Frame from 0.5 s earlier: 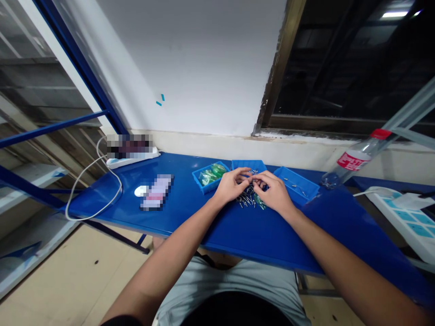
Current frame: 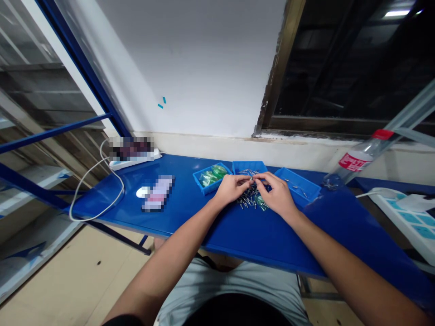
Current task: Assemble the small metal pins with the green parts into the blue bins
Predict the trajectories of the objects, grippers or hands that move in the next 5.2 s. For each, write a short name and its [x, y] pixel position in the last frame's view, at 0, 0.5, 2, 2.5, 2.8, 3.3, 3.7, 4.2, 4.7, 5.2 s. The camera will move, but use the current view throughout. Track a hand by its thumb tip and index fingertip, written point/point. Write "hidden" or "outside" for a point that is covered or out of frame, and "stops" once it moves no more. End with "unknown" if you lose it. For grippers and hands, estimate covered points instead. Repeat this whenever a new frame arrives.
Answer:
left hand: [253, 183]/[255, 180] [252, 184]/[253, 181] [247, 189]/[253, 188] [247, 186]/[252, 182] [249, 188]/[252, 181] [253, 186]/[252, 177] [249, 186]/[250, 170] [253, 186]/[256, 172] [254, 179]/[252, 167] [254, 188]/[257, 178]

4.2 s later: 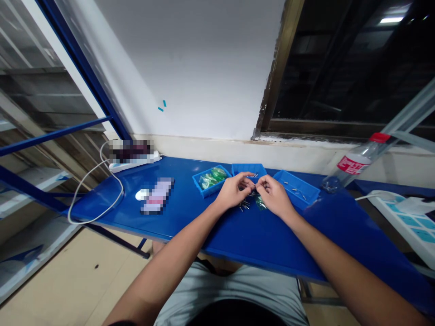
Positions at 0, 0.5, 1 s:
small metal pin: [255, 187] [253, 183] [256, 177]
right hand: [257, 186]/[258, 188] [252, 186]/[251, 188] [258, 176]/[256, 181]

